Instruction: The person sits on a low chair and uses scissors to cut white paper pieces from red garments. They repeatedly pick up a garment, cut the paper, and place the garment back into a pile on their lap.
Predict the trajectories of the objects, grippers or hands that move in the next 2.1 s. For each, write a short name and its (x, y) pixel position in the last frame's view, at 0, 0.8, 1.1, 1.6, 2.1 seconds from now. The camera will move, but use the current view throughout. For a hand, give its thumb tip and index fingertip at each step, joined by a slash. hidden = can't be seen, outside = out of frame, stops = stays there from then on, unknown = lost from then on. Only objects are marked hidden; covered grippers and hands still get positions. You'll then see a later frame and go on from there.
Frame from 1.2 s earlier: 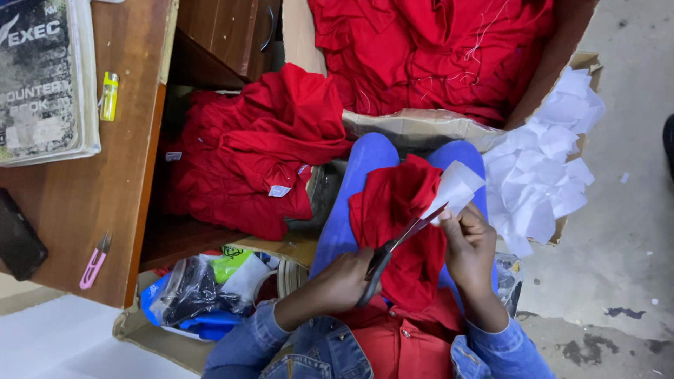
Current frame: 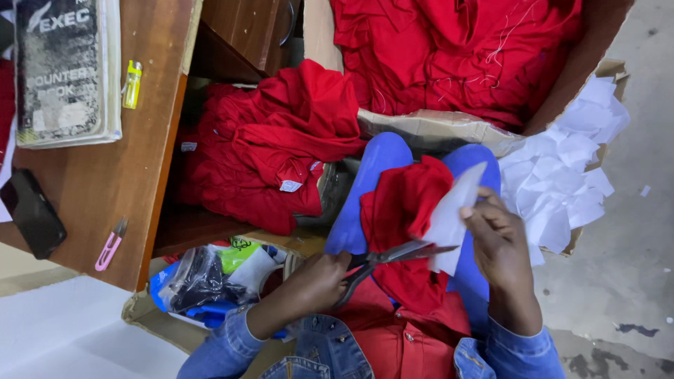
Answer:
black-handled scissors: (383, 258) (388, 251) (391, 259) (400, 256) (393, 248)
white paper piece: (452, 216) (444, 218) (462, 206) (451, 220) (442, 251)
left hand: (343, 280)/(343, 268) (350, 273)/(349, 263) (368, 294)/(360, 283) (382, 297)/(371, 283) (354, 268)/(354, 250)
right hand: (462, 209)/(468, 236) (445, 222)/(440, 214) (458, 224)/(456, 205) (437, 244)/(477, 271) (467, 272)/(433, 232)

